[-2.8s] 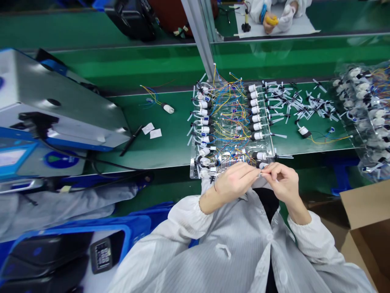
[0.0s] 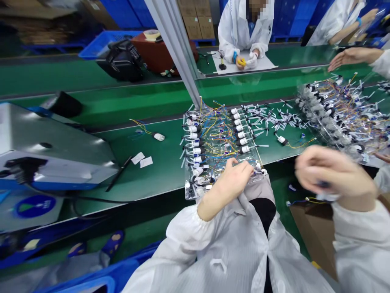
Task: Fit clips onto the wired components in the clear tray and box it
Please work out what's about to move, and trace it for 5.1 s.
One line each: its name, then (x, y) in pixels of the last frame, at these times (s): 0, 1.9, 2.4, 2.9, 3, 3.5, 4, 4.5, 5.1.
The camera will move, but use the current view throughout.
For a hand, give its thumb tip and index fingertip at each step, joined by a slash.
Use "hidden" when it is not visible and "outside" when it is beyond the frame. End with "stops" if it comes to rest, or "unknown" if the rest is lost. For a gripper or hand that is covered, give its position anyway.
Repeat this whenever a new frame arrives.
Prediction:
white and black wired component: (326, 194) hidden (261, 158) (247, 165) stops
left hand: (251, 172)/(252, 174) (292, 202)/(302, 174) (141, 187)/(144, 180) unknown

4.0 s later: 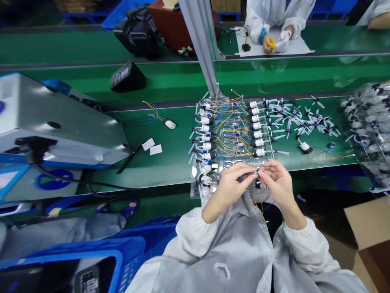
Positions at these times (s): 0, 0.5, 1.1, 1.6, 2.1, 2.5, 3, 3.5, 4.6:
left hand: (256, 175)/(258, 170) (254, 177)/(258, 173) (254, 177)/(259, 173) (254, 181)/(258, 177) (254, 180)/(258, 176) (254, 180)/(257, 176) (255, 180)/(258, 176) (254, 182)/(258, 179) (250, 180)/(251, 179)
right hand: (260, 173)/(264, 166) (258, 174)/(266, 170) (267, 173)/(270, 164) (260, 181)/(264, 172) (260, 177)/(263, 166) (259, 176)/(261, 167) (259, 177)/(263, 176) (260, 182)/(263, 182) (287, 177)/(288, 172)

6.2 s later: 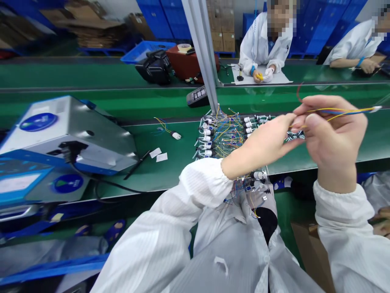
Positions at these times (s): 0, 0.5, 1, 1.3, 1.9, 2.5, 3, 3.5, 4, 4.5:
white and black wired component: (305, 126) (257, 152) (265, 161) (252, 163) (254, 163) stops
left hand: (303, 140)/(298, 129) (254, 129)/(258, 136) (178, 157)/(175, 158) (181, 166)/(179, 159) (255, 170)/(256, 168) (252, 167)/(252, 164) (252, 169)/(253, 167) (252, 171)/(253, 168) (252, 172)/(254, 170) (253, 170)/(256, 167)
right hand: (309, 114)/(313, 97) (264, 165)/(264, 163) (273, 164)/(275, 164) (272, 168)/(274, 165) (267, 163)/(265, 160) (253, 167)/(254, 162) (253, 168)/(256, 167) (254, 169)/(258, 169) (254, 171)/(263, 176) (255, 169)/(261, 172)

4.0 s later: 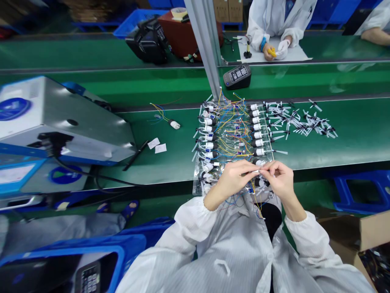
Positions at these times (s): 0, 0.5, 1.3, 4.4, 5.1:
white and black wired component: (259, 151) (259, 151) (299, 137) (179, 137) (179, 137)
white and black wired component: (258, 142) (258, 142) hidden (330, 139) (289, 152)
left hand: (258, 172)/(261, 170) (260, 168)/(263, 165) (267, 157)/(270, 133) (155, 164)/(157, 162) (220, 169)/(221, 166)
right hand: (261, 171)/(271, 176) (262, 167)/(268, 172) (347, 130)/(352, 133) (382, 117)/outside (314, 143)/(320, 144)

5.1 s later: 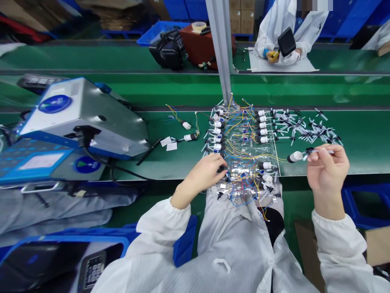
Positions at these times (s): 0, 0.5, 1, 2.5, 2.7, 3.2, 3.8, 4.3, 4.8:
white and black wired component: (295, 157) (305, 161) (345, 163) (271, 152) (270, 153) (269, 154) (268, 158) (267, 157) (265, 159)
left hand: (227, 170)/(228, 167) (227, 160)/(230, 160) (229, 160)/(231, 162) (269, 155)/(270, 149) (269, 157)/(268, 152) (268, 157)/(268, 152) (267, 160)/(270, 157) (265, 159)/(267, 156) (263, 160)/(265, 157)
right hand: (319, 150)/(326, 151) (344, 157)/(352, 156) outside (274, 154)/(274, 154) (271, 154)/(274, 154) (271, 154)/(274, 157) (268, 158)/(269, 160) (269, 157)/(275, 163) (266, 158)/(268, 160)

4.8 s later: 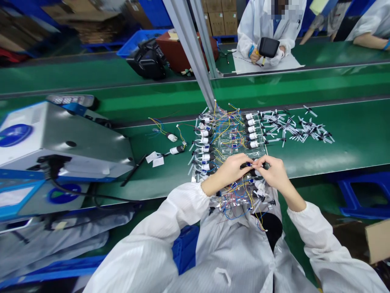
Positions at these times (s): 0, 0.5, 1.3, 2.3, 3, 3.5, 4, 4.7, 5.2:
white and black wired component: (253, 144) (254, 145) (316, 131) (333, 115) (314, 153) (322, 156) (319, 154) (320, 157) (349, 162)
left hand: (254, 167)/(255, 163) (240, 151)/(249, 141) (256, 144)/(261, 143) (248, 85)/(244, 95) (373, 97)/(349, 106) outside/(360, 103) outside/(367, 96) outside/(371, 107) (380, 63)/(353, 85)
right hand: (255, 165)/(258, 166) (271, 145)/(271, 146) (380, 124)/(372, 128) (379, 114)/(377, 119) (357, 132)/(360, 130) (336, 133)/(338, 127) (355, 129)/(348, 126) (329, 134)/(333, 131) outside/(387, 123)

